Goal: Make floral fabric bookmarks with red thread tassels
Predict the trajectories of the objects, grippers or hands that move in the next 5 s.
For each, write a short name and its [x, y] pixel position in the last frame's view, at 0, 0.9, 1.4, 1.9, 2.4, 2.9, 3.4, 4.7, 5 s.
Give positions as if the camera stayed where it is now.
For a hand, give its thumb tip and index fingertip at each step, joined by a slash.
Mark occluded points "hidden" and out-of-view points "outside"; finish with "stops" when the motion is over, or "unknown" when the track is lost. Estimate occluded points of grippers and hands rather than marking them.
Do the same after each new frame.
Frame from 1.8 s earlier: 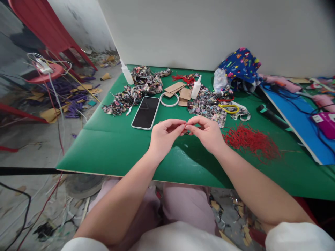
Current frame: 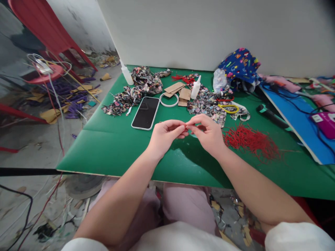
left hand: [187, 126]/[186, 126] [191, 129]/[190, 127] [188, 127]/[188, 127] [186, 126]/[187, 126] [182, 128]/[185, 127] [185, 128]/[187, 127] [184, 129]/[186, 128] [185, 123]/[187, 127] [179, 118]/[182, 122]

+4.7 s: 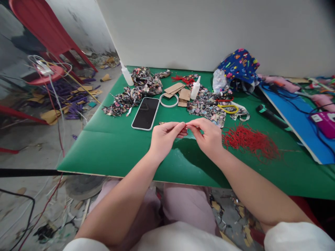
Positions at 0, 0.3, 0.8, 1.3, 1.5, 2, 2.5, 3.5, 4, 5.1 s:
red thread tassel: [186, 128] [183, 126] [183, 126] [185, 128] [186, 127] [182, 127] [179, 127] stops
left hand: [185, 123]/[187, 127] [179, 118]/[182, 122] [188, 127]/[188, 131] [193, 134]/[192, 133] [190, 130]/[190, 130] [185, 123]/[185, 125] [181, 121]/[182, 122] [178, 121]/[181, 124] [180, 124]/[183, 126] [177, 123]/[179, 123]
right hand: [190, 128]/[185, 127] [189, 128]/[186, 129] [186, 131]/[181, 126] [186, 128]/[186, 128] [188, 125]/[185, 124] [184, 129]/[182, 127] [187, 129]/[181, 128] [187, 130]/[181, 128] [182, 130]/[183, 129] [182, 130]/[181, 129]

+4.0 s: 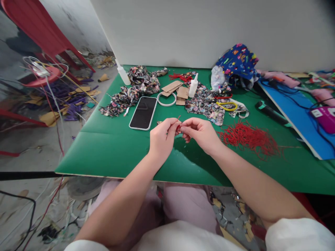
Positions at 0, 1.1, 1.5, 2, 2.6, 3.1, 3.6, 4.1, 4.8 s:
right hand: [180, 129]/[181, 128] [179, 128]/[179, 128] [178, 130]/[180, 130] [184, 123]/[182, 124] stops

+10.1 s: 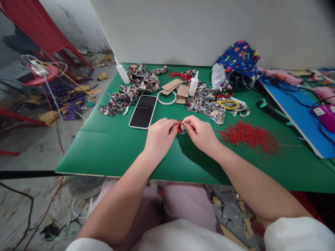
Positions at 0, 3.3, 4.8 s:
red thread tassel: [180, 128] [182, 110] [167, 107]
right hand: [185, 124]/[183, 126] [183, 99]/[180, 104] [174, 96]/[167, 101]

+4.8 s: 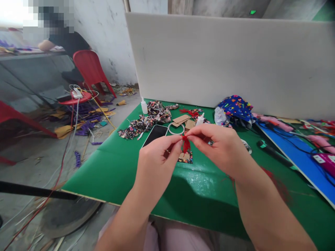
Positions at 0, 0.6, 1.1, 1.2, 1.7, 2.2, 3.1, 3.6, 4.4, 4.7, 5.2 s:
red thread tassel: [186, 144] [184, 143] [183, 140] [183, 140] [186, 147] [187, 149] [187, 149] [190, 140] [190, 134] [188, 137] [181, 134]
left hand: [181, 143]/[184, 139] [178, 143]/[182, 139] [180, 143]/[182, 138] [180, 143]/[182, 138] [181, 146]/[184, 146] [182, 146]/[185, 146] [182, 145]/[184, 143] [178, 140]/[178, 140] [188, 144]/[192, 148] [183, 141]/[186, 137] [184, 139]/[183, 131]
right hand: [192, 137]/[186, 139] [190, 138]/[183, 137] [191, 136]/[184, 136] [190, 136]/[183, 136] [190, 139]/[185, 143] [190, 141]/[188, 146] [189, 138]/[186, 143] [194, 129]/[192, 134] [194, 128]/[192, 131] [192, 128]/[190, 131] [188, 134]/[184, 135]

